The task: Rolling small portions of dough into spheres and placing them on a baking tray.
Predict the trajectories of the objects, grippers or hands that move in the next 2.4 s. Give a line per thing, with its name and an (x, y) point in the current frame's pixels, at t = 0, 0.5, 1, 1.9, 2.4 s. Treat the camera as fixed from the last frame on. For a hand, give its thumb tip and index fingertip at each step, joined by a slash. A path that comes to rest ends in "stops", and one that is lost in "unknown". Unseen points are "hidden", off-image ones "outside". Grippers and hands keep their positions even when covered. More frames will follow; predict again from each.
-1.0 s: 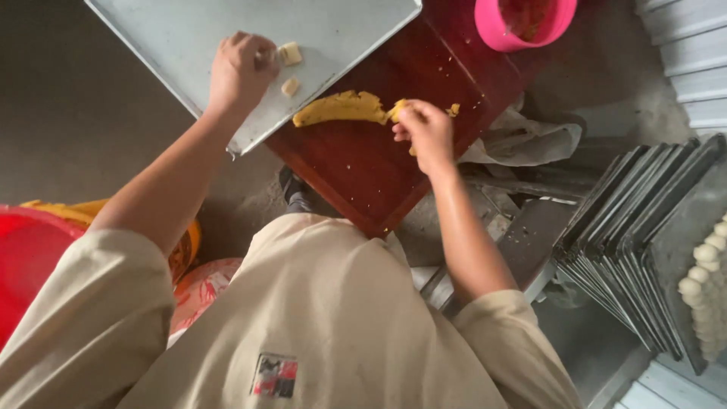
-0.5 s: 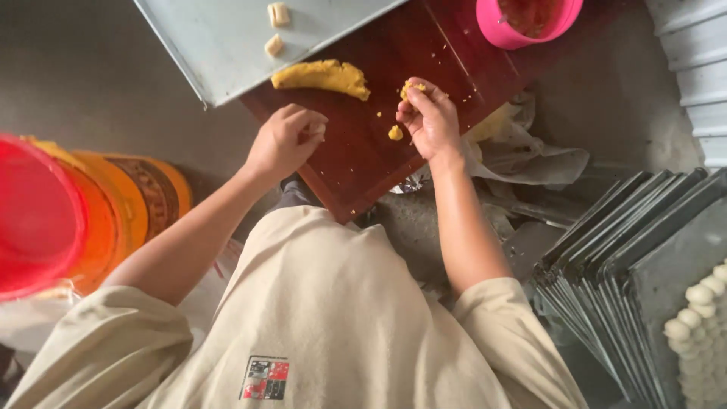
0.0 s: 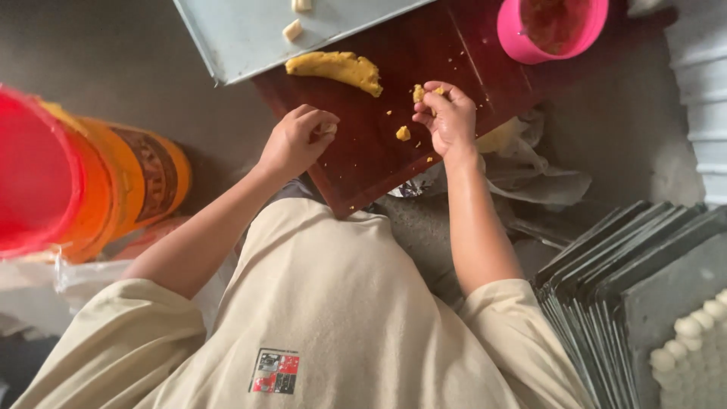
pale dough piece: (328, 130) hidden hidden hidden (352, 140)
small yellow dough ball: (432, 100) (461, 134) (492, 157) (491, 195) (436, 169)
left hand: (330, 136)/(333, 122) (359, 155)/(363, 142) (340, 147)/(339, 125) (389, 176)/(413, 152) (352, 139)/(351, 134)
right hand: (426, 93)/(426, 84) (465, 115)/(460, 106) (509, 147)/(491, 142) (511, 190)/(494, 195) (437, 179)/(441, 158)

